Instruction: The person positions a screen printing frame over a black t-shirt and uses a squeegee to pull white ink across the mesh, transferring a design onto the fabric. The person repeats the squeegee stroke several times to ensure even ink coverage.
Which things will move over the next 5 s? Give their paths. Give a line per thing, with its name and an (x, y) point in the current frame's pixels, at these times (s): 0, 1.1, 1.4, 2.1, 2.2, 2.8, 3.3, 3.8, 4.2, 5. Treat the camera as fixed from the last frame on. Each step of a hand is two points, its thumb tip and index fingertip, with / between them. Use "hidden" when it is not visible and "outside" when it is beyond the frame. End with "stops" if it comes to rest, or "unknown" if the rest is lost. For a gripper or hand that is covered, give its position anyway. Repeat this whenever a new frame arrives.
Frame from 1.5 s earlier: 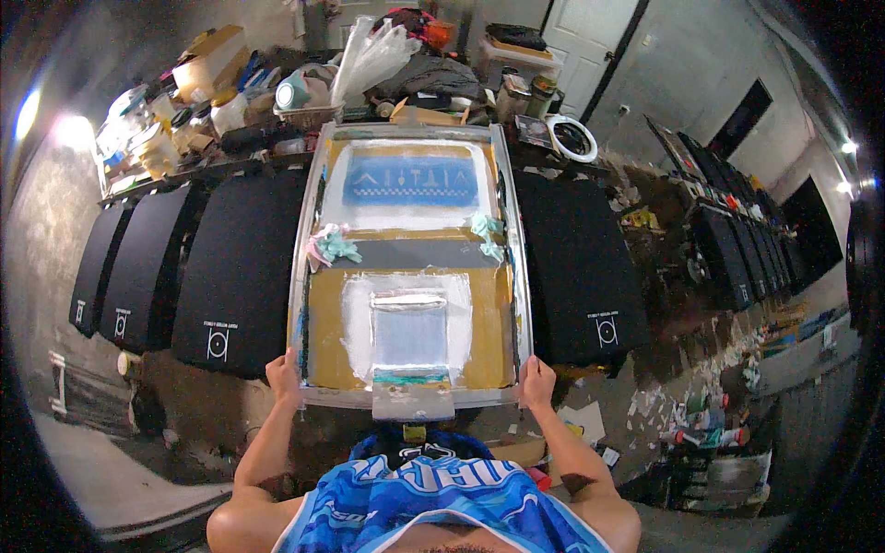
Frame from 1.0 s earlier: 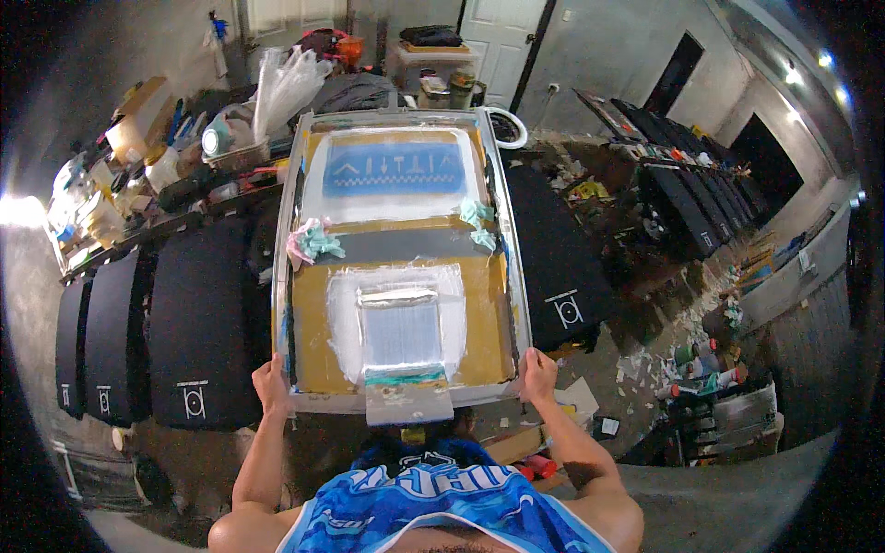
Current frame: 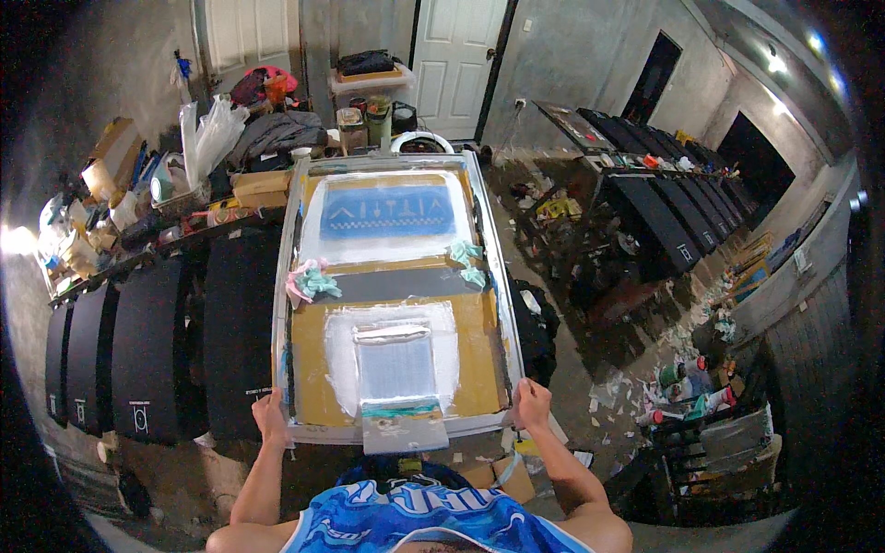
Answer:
aluminum screen printing frame: (393, 288) (398, 252) (458, 251) (500, 281) (500, 284) (494, 283) (491, 279) stops
metal-handled squeegee: (404, 430) (419, 378) (515, 361) (576, 370) (577, 374) (561, 371) (553, 367) (548, 365) (549, 364) (543, 332)
left hand: (276, 389)/(279, 409) (293, 350)/(300, 367) (387, 354)/(394, 371) (476, 393)/(485, 407) (475, 397)/(483, 410) (459, 384)/(461, 398) (455, 373)/(455, 387) (448, 370)/(448, 386) (449, 369)/(440, 374) (524, 343)/(526, 333)
right hand: (524, 381)/(520, 395) (526, 326)/(523, 341) (587, 304)/(585, 318) (621, 308)/(620, 321) (622, 311)/(621, 324) (614, 315)/(612, 325) (607, 312)/(605, 324) (601, 309)/(600, 319) (598, 305)/(599, 307) (565, 326)/(561, 322)

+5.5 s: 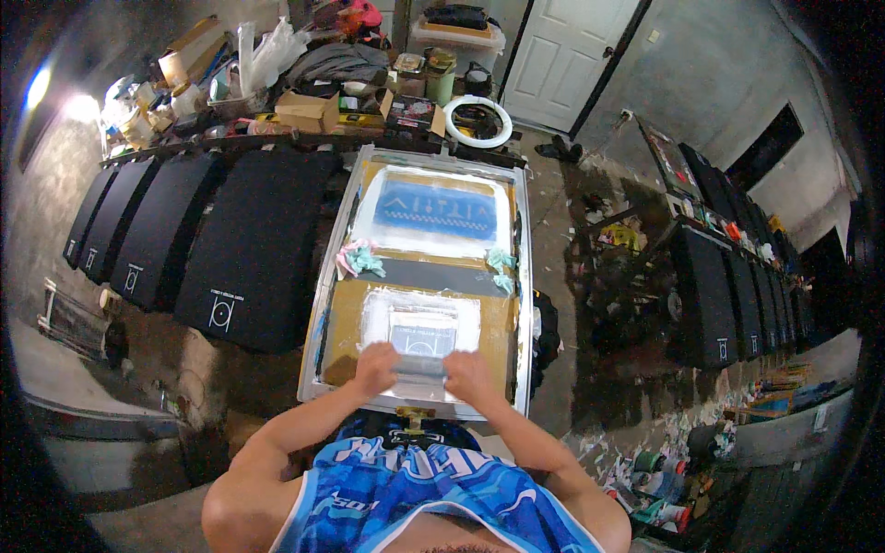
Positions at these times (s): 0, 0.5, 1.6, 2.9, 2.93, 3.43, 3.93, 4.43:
metal-handled squeegee: (420, 366) (428, 326) (426, 349) (418, 377) (421, 366) (424, 331) (413, 404) (415, 414)
left hand: (393, 370)/(396, 362) (401, 331)/(403, 325) (396, 354)/(399, 347) (390, 376)/(393, 368) (390, 371)/(394, 362) (395, 335)/(401, 325) (377, 409)/(390, 399) (309, 362)/(308, 370)
right hand: (452, 376)/(452, 370) (457, 336)/(457, 331) (457, 351)/(452, 347) (453, 379)/(448, 372) (455, 374)/(449, 366) (457, 342)/(454, 333) (448, 420)/(440, 402) (521, 390)/(527, 388)

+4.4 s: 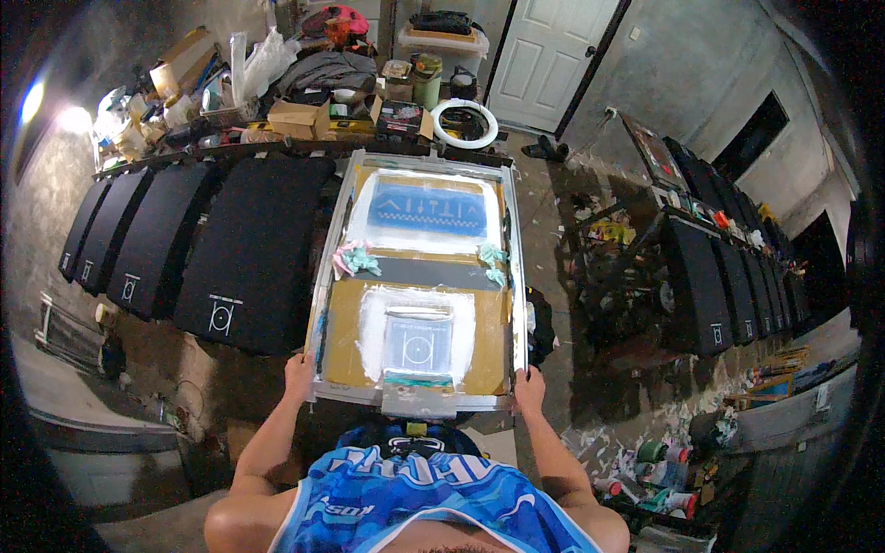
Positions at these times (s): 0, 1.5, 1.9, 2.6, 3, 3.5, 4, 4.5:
aluminum screen printing frame: (422, 275) (532, 287) (613, 315) (682, 354) (688, 336) (698, 292) (706, 279) (702, 278)
metal-handled squeegee: (418, 400) (496, 421) (573, 416) (652, 423) (663, 395) (693, 341) (705, 326) (700, 326)
left hand: (311, 354)/(310, 363) (397, 339)/(386, 356) (513, 332)/(500, 342) (636, 343)/(624, 348) (646, 319)/(637, 325) (675, 281)/(670, 286) (684, 272)/(679, 279) (675, 270)/(672, 277)
right hand: (520, 371)/(525, 369) (596, 412)/(586, 419) (642, 427)/(632, 435) (685, 450)/(676, 455) (694, 425)/(687, 429) (715, 367)/(711, 371) (728, 346)/(723, 350) (725, 347)/(720, 350)

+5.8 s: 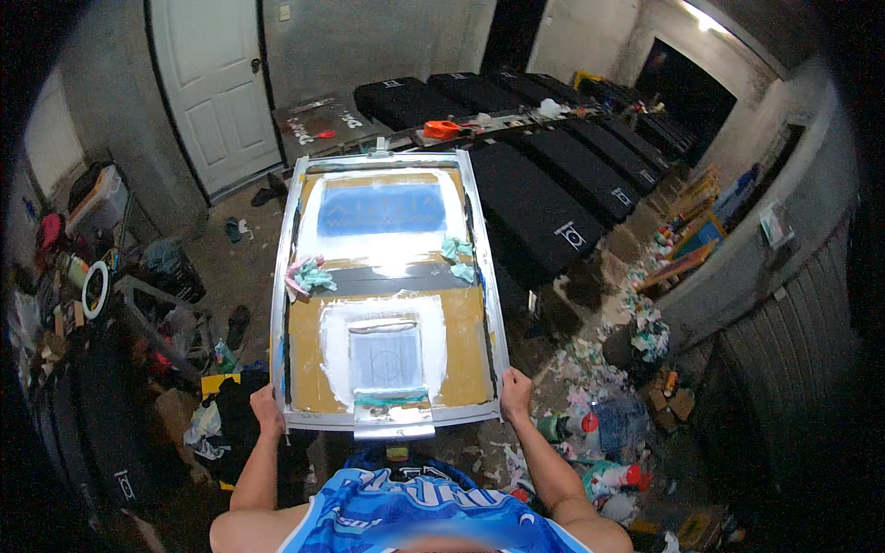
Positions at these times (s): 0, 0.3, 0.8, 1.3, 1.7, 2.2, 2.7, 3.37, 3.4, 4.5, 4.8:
aluminum screen printing frame: (384, 281) (417, 276) (455, 251) (525, 249) (562, 262) (562, 268) (554, 267) (554, 262) (553, 263) (567, 258) (567, 258)
metal-handled squeegee: (393, 419) (440, 414) (507, 394) (574, 367) (603, 366) (600, 369) (592, 366) (593, 362) (593, 362) (613, 356) (603, 352)
left hand: (271, 383)/(276, 398) (299, 401)/(307, 416) (352, 424)/(365, 437) (453, 415)/(462, 425) (499, 419)/(501, 426) (501, 420)/(499, 428) (492, 415)/(491, 422) (507, 403)/(501, 413) (507, 403)/(501, 413) (554, 390)/(542, 376) (604, 376)/(601, 353)
right hand: (507, 371)/(502, 372) (541, 347)/(538, 350) (583, 303)/(581, 312) (619, 282)/(615, 288) (639, 287)/(636, 293) (636, 292)/(632, 298) (630, 291)/(629, 298) (628, 290)/(625, 297) (628, 289)/(624, 296) (627, 327)/(615, 315) (630, 346)/(619, 332)

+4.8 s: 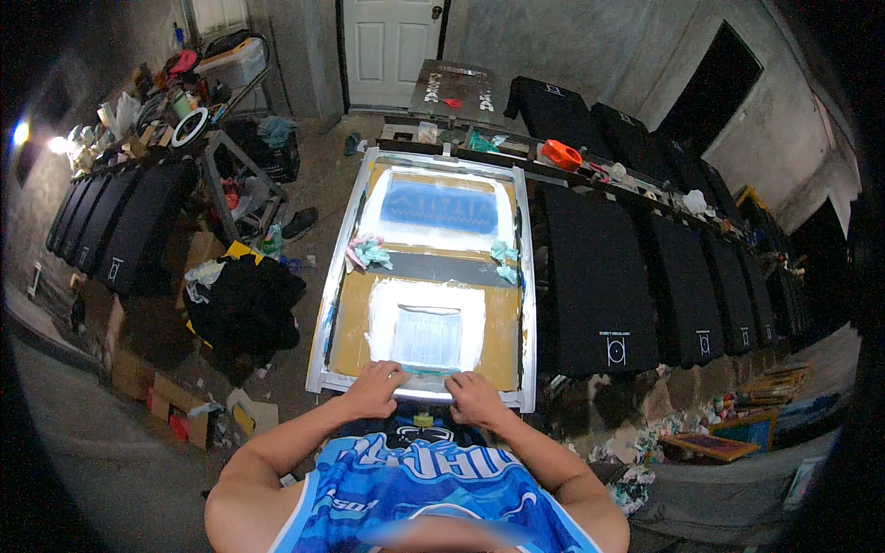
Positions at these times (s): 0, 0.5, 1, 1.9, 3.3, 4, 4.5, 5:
metal-handled squeegee: (423, 387) (432, 305) (425, 382) (426, 305) (434, 298) (434, 309) (430, 329) (428, 362)
left hand: (392, 400)/(406, 379) (405, 307)/(410, 300) (397, 380)/(400, 372) (399, 307)/(402, 302) (407, 302)/(409, 295) (408, 307)/(410, 302) (400, 332)/(403, 326) (398, 364)/(402, 356)
right hand: (455, 408)/(451, 385) (459, 318)/(460, 309) (455, 390)/(452, 378) (452, 311)/(451, 306) (460, 309)/(456, 303) (461, 312)/(457, 308) (460, 343)/(455, 331) (458, 375)/(456, 361)

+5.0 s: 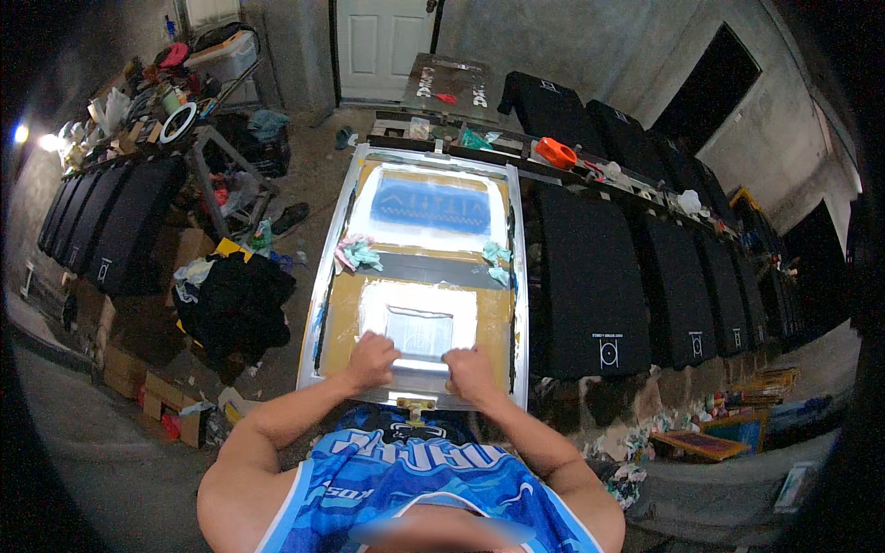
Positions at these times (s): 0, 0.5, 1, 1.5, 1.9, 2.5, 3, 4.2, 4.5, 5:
aluminum screen printing frame: (425, 270) (425, 270) (427, 278) (428, 270) (425, 268) (462, 238) (450, 233) (606, 291) (601, 288) (598, 290)
metal-handled squeegee: (420, 365) (413, 400) (413, 396) (414, 397) (413, 396) (437, 382) (430, 377) (593, 390) stops
left hand: (390, 368)/(394, 360) (374, 409)/(388, 399) (302, 361)/(297, 353) (309, 343)/(308, 357) (305, 345)/(305, 360) (324, 315)/(324, 332) (318, 310)/(321, 329) (517, 362)/(510, 380) (518, 367)/(510, 375) (518, 372)/(511, 379)
right hand: (451, 378)/(449, 364) (451, 422)/(439, 394) (524, 372)/(533, 363) (526, 361)/(523, 367) (529, 362)/(526, 368) (559, 350)/(555, 346) (550, 345)/(549, 342) (652, 354)/(648, 353) stops

